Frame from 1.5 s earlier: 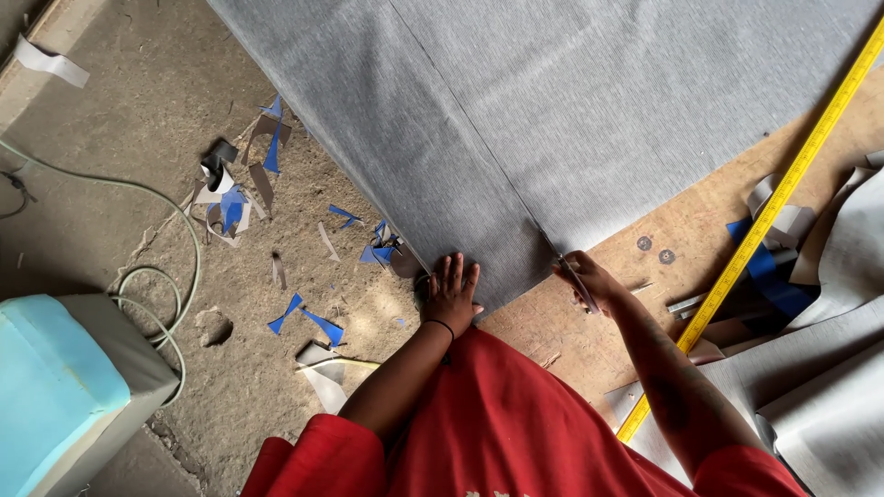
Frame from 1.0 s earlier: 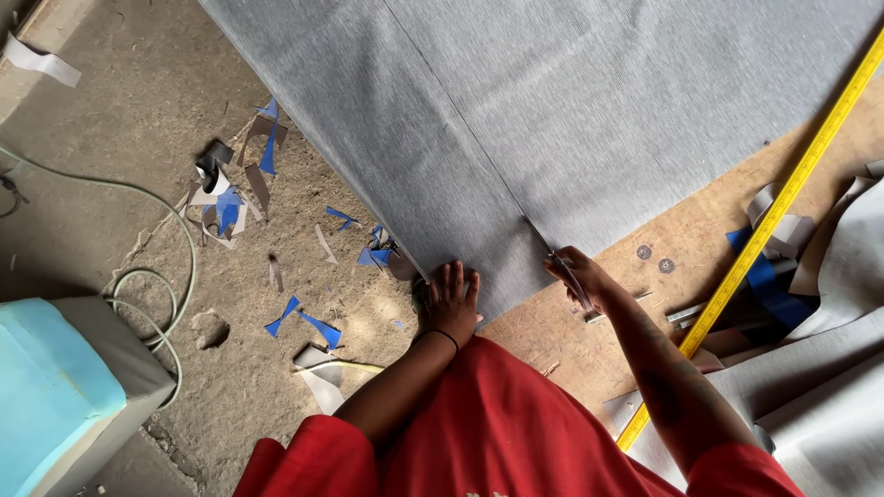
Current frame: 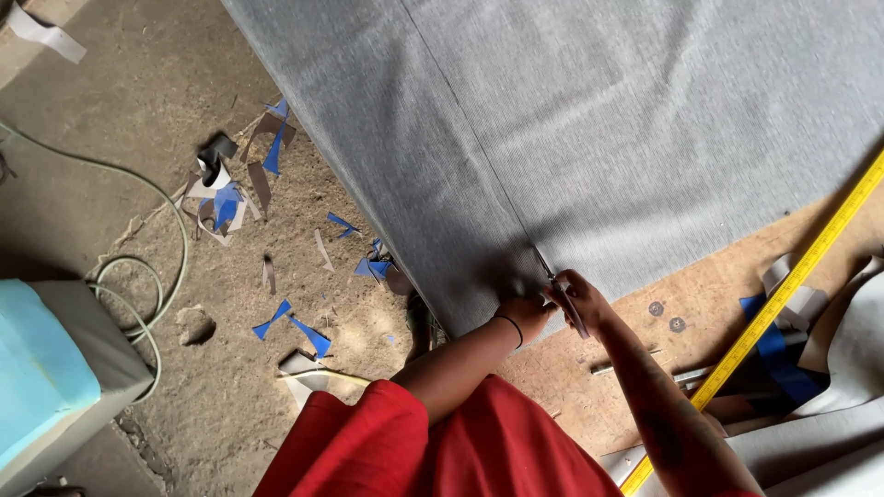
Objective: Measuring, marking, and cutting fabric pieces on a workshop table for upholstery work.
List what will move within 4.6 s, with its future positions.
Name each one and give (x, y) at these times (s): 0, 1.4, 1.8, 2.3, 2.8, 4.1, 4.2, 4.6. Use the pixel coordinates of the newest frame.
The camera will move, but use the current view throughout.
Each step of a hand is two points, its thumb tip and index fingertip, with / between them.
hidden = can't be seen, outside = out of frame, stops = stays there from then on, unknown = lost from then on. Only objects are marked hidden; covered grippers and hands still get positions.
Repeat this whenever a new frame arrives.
maroon-handled scissors: (559, 289) (493, 167) (488, 151) (490, 148) (469, 115) (421, 21) (420, 21) (409, 8)
left hand: (535, 318)/(553, 307) (536, 324)/(568, 301) (500, 253)/(518, 234) (498, 239)/(520, 206) (497, 235)/(518, 205) (498, 236)/(520, 206) (499, 236)/(521, 206) (502, 244)/(523, 217)
right hand: (548, 289)/(552, 286) (476, 159)/(486, 165) (469, 149)/(482, 157) (476, 147)/(487, 152) (456, 109)/(467, 118) (404, 14)/(416, 31) (405, 15)/(417, 32) outside/(405, 17)

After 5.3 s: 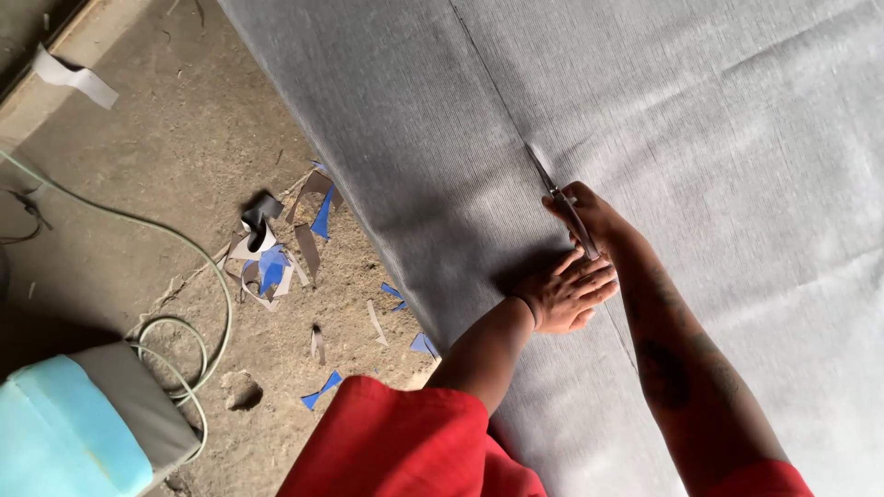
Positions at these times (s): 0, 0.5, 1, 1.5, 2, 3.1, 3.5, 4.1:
maroon-handled scissors: (562, 203) (549, 173) (530, 126) (506, 76) (495, 35) (484, 30) (473, 12) outside
left hand: (592, 310)/(617, 281) (592, 308)/(615, 281) (596, 312)/(600, 302) (597, 313)/(600, 304) (601, 306)/(602, 301) (543, 218)/(564, 186) stops
right hand: (541, 197)/(559, 197) (531, 166)/(543, 169) (513, 119)/(523, 131) (486, 67)/(497, 83) (477, 25)/(482, 45) (465, 21)/(476, 40) outside/(464, 19) outside

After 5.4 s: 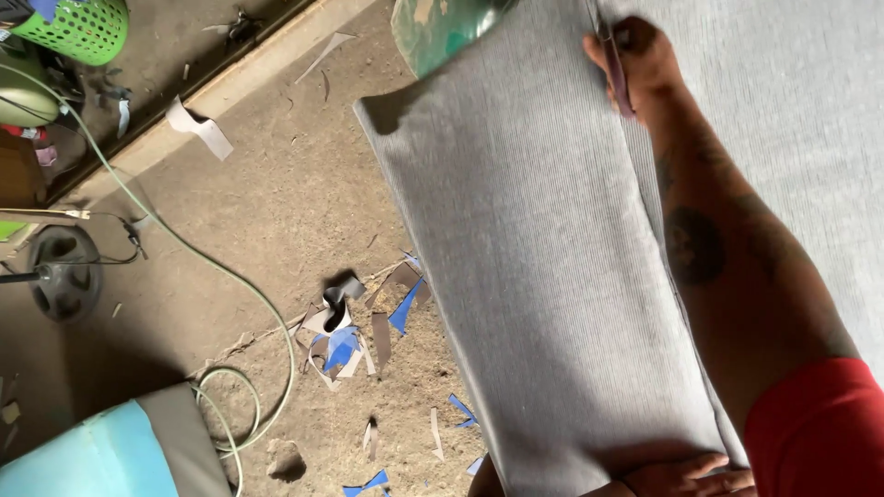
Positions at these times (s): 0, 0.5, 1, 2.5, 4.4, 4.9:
maroon-handled scissors: (610, 55) (852, 364) outside stops
long gray fabric piece with black backing: (539, 290) (539, 290) outside outside outside outside
left hand: outside outside outside/(731, 487) outside unknown
right hand: (596, 31)/(609, 43) (819, 369)/(861, 343) outside outside unknown

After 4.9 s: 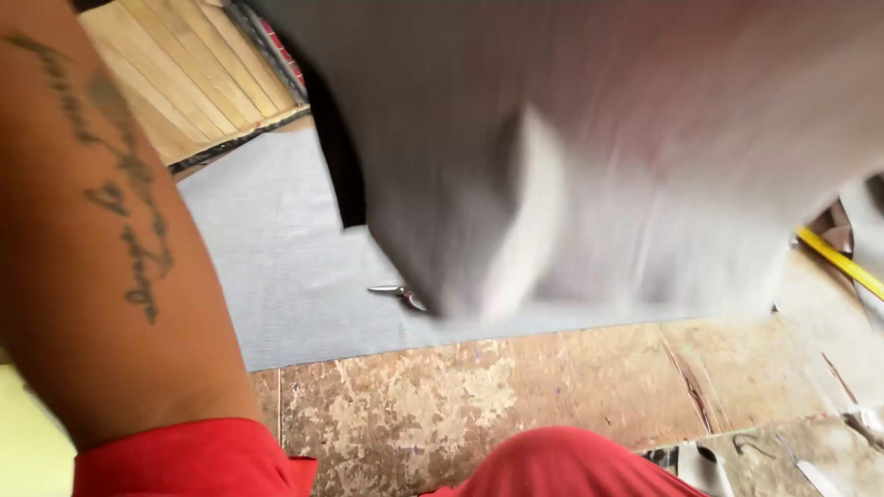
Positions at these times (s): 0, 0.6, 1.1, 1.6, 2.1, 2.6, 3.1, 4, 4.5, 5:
long gray fabric piece with black backing: (580, 166) (585, 229) (585, 319) (582, 331) (576, 330) (581, 285) (580, 283) (600, 315) (586, 310) (583, 364)
left hand: (221, 98)/(175, 44) (403, 331)/(383, 312) (398, 379)/(390, 376) (384, 414)/(379, 414) (377, 434)/(371, 429) (381, 276)/(375, 275) (427, 300)/(424, 320) (431, 262)/(432, 265) (466, 306)/(470, 329) (457, 373)/(462, 380)

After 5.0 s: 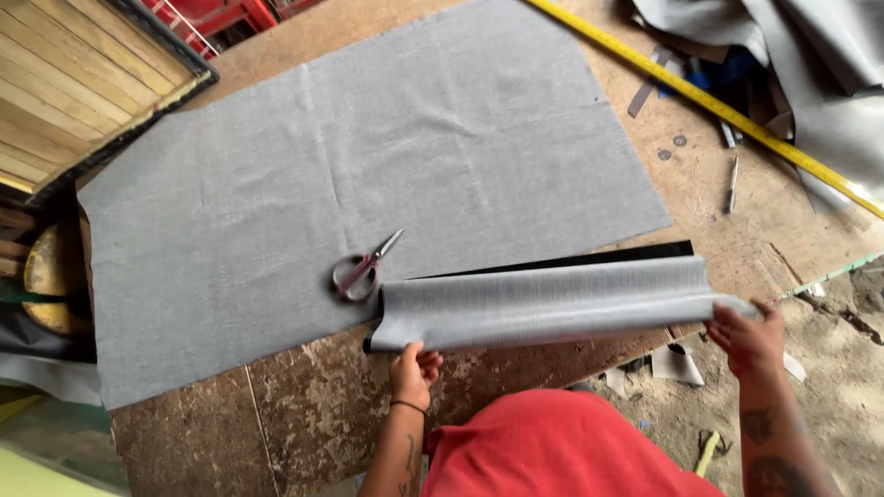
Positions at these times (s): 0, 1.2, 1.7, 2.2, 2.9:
long gray fabric piece with black backing: (546, 304) (544, 311) (670, 124) (806, 22) (806, 22)
long yellow ruler: (711, 105) (711, 105) (711, 105) (711, 105) (685, 39)
left hand: (421, 339)/(427, 345) (481, 338)/(478, 329) (435, 330)/(400, 309) (495, 425)/(467, 423) (486, 407)/(467, 408)
right hand: (715, 304)/(750, 297) (618, 298)/(604, 267) (786, 139)/(773, 136) unknown

